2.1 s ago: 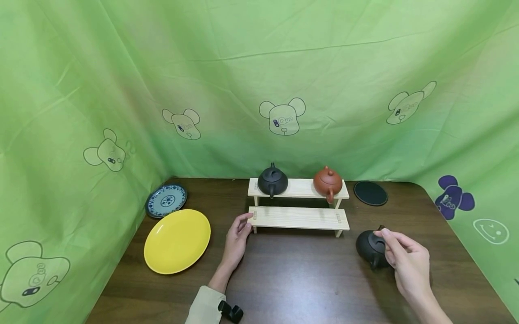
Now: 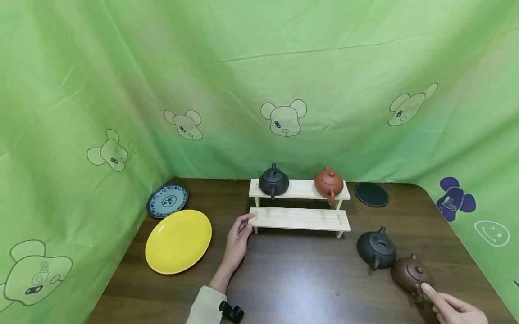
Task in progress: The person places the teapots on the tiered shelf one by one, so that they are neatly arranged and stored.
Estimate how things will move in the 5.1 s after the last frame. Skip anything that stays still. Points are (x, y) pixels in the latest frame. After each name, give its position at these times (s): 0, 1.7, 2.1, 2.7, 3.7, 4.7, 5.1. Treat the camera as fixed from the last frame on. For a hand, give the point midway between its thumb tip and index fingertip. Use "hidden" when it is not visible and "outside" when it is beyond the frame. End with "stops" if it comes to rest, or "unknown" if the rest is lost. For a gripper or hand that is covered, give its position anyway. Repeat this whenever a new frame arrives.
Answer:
small brown clay teapot: hidden hidden hidden hidden (388, 235) (342, 232) (328, 230)

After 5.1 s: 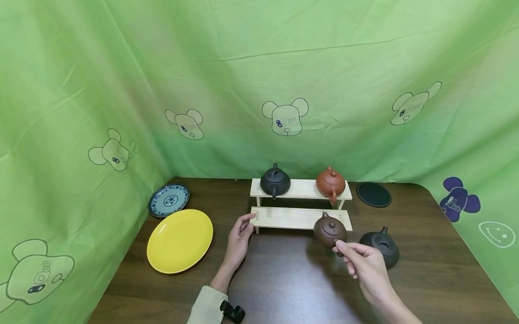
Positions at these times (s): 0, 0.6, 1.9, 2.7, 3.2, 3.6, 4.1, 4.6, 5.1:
small brown clay teapot: (330, 230) (316, 225) (290, 221) (283, 217) (279, 214) (276, 212) stops
right hand: (341, 248) (325, 239) (295, 236) (285, 232) (280, 227) (278, 225) stops

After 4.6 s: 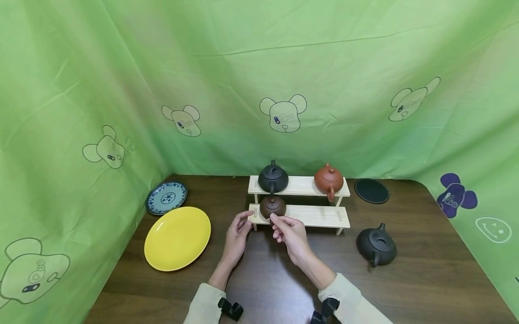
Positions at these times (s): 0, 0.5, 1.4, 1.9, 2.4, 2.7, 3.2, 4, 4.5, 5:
right hand: (273, 220) (274, 220) (282, 224) (287, 231) (299, 235) (308, 240) (324, 247) (352, 255) (374, 258) (388, 262)

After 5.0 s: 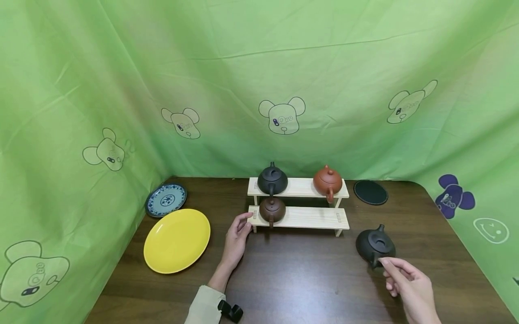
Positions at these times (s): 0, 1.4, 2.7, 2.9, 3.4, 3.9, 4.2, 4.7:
black clay teapot: (375, 248) (376, 247) (376, 246) (376, 246) (377, 243) (366, 239) (357, 237) (343, 234)
right hand: (386, 263) (370, 263) (379, 262) (381, 263) (383, 262) (373, 262) (364, 261) (350, 258)

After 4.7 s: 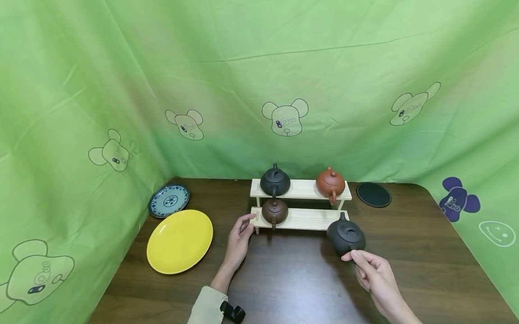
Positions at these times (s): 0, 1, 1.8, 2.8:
black clay teapot: (345, 236) (330, 225) (326, 217) (326, 214)
right hand: (352, 260) (334, 245) (328, 235) (328, 231)

